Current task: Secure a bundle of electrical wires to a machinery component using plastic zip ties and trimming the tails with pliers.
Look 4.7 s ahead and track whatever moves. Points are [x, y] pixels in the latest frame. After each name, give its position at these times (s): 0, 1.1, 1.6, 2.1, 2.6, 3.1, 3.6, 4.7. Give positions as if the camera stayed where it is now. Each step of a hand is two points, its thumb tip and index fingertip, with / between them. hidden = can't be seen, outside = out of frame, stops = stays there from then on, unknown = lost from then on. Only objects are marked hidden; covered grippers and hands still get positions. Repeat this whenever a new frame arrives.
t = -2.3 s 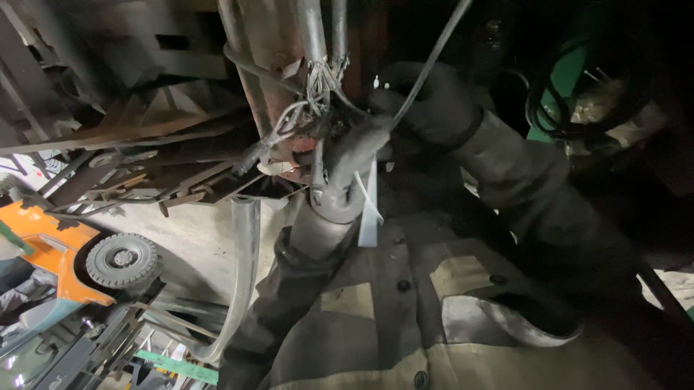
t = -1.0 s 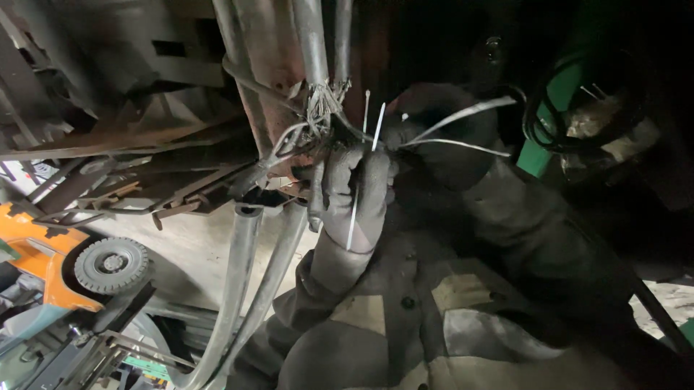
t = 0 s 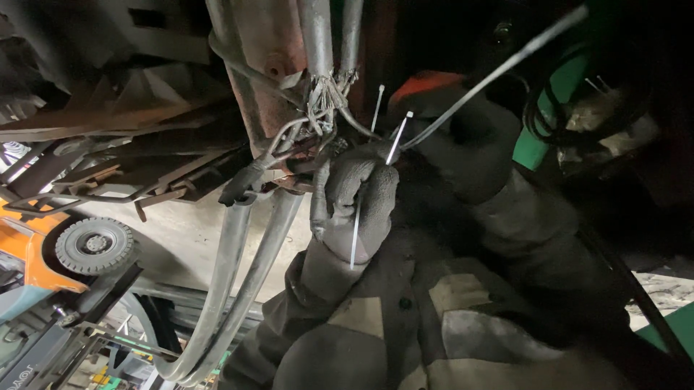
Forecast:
white plastic zip tie: [374, 184] [380, 181] [376, 179] [395, 135] [392, 132] [401, 138] [406, 132] hidden
white plastic zip tie: [377, 110] [390, 119] [383, 117] [389, 82] [390, 107] [391, 132] hidden [374, 148]
left hand: [389, 173]/[395, 166] [394, 169]/[399, 159] [387, 161]/[395, 149] [391, 159]/[396, 146] [386, 162]/[398, 153] [394, 159]/[397, 146] [401, 151]/[402, 146] [397, 143]/[383, 113]
right hand: [409, 135]/[417, 107] [413, 135]/[422, 99] [410, 154]/[419, 105] [410, 125]/[425, 94] [410, 131]/[416, 108] [420, 130]/[424, 105] [414, 137]/[406, 106] [441, 123]/[442, 110]

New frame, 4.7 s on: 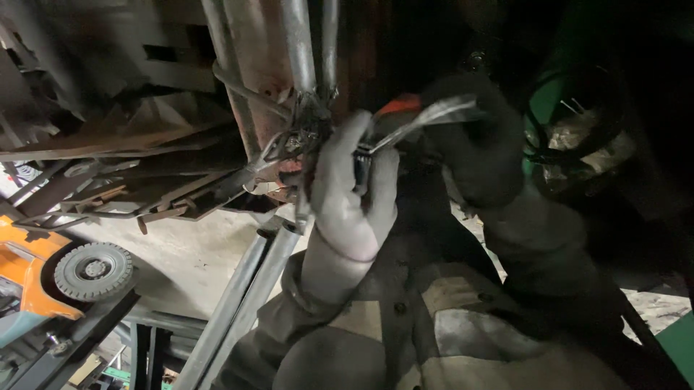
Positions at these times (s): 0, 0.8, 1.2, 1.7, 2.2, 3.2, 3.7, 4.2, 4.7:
white plastic zip tie: hidden hidden hidden [375, 226] [378, 215] [407, 227] [392, 220] [395, 190] [405, 210]
white plastic zip tie: [367, 154] [454, 56] [425, 27] outside stops
black electrical wire bundle: [385, 155] [433, 145] [411, 135] [412, 131] [408, 139] [432, 158] [438, 119] [405, 90] [404, 139]
left hand: [388, 148]/[374, 119] [417, 116]/[413, 89] [411, 153]/[395, 94] [394, 152]/[388, 122] [388, 149]/[375, 137] [394, 164]/[406, 152] [401, 164]/[403, 138] [378, 140]/[373, 121] [368, 157]/[361, 142]
right hand: [431, 130]/[432, 118] [426, 116]/[427, 95] [435, 114]/[433, 98] [424, 114]/[421, 109] [454, 100]/[439, 97] [504, 116]/[483, 88] outside outside outside

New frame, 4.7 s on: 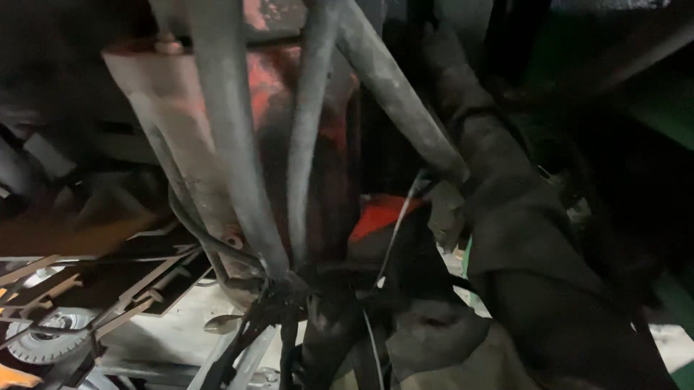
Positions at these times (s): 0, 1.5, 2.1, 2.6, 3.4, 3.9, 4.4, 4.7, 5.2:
white plastic zip tie: [371, 338] hidden [502, 364] [485, 334] [460, 322] [451, 315] [462, 311] [487, 286] [496, 293]
black electrical wire bundle: [374, 273] [598, 333] [598, 333] [598, 333] [517, 270] [504, 256] [541, 285] [556, 299] [545, 292]
left hand: [341, 277]/[336, 262] [333, 359]/[339, 348] [553, 380]/[558, 333] [547, 264]/[568, 248] [472, 251]/[466, 228] [471, 223]/[489, 206] [495, 258]/[523, 239] [512, 271]/[544, 255] [506, 266]/[531, 249]
right hand: [428, 21]/[432, 17] [494, 285]/[492, 273] [497, 331]/[496, 321] [501, 303]/[487, 304] [481, 274]/[468, 265] [485, 271]/[472, 262] [467, 325]/[472, 300] [469, 305]/[470, 293] [491, 325]/[486, 320]

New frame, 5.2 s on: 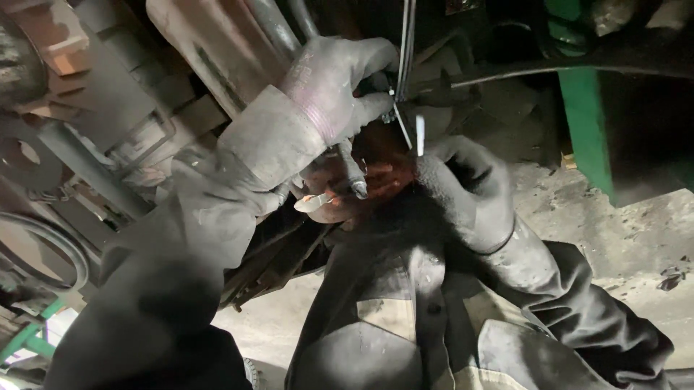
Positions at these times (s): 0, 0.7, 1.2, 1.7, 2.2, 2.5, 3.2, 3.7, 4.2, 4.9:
white plastic zip tie: [407, 132] [399, 119] [402, 116] [400, 131] [396, 118] [394, 108] [389, 84] [396, 87] [380, 27] hidden
black electrical wire bundle: [412, 91] [416, 89] [418, 94] [427, 101] [423, 100] [458, 92] [511, 91] [508, 100] [415, 84] [460, 78]
left hand: [394, 102]/[400, 70] [395, 105]/[401, 71] [395, 107]/[412, 37] [401, 83]/[397, 28] [410, 85]/[405, 60] [393, 70]/[405, 62] [383, 65]/[397, 36] [373, 82]/[385, 32] outside [377, 46]/[376, 15]
right hand: [426, 163]/[423, 162] [411, 148]/[405, 153] [412, 140]/[407, 139] [410, 122]/[402, 111] [403, 124]/[401, 107] [419, 128]/[424, 102] [395, 84]/[408, 54] [391, 97]/[418, 47] [452, 64]/[478, 34] [415, 83]/[416, 48]

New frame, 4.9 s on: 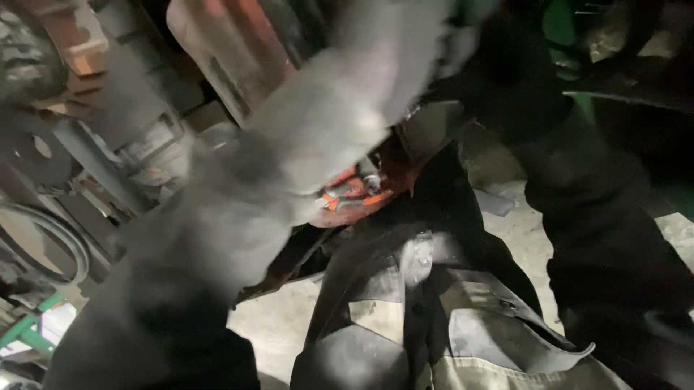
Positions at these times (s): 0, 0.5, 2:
black electrical wire bundle: [455, 92] [442, 97] [384, 122]
left hand: [377, 62]/[377, 33] [359, 99]/[356, 78] [379, 80]/[374, 86]
right hand: [413, 95]/[415, 62] [399, 103]/[394, 72] [360, 145]/[359, 119]

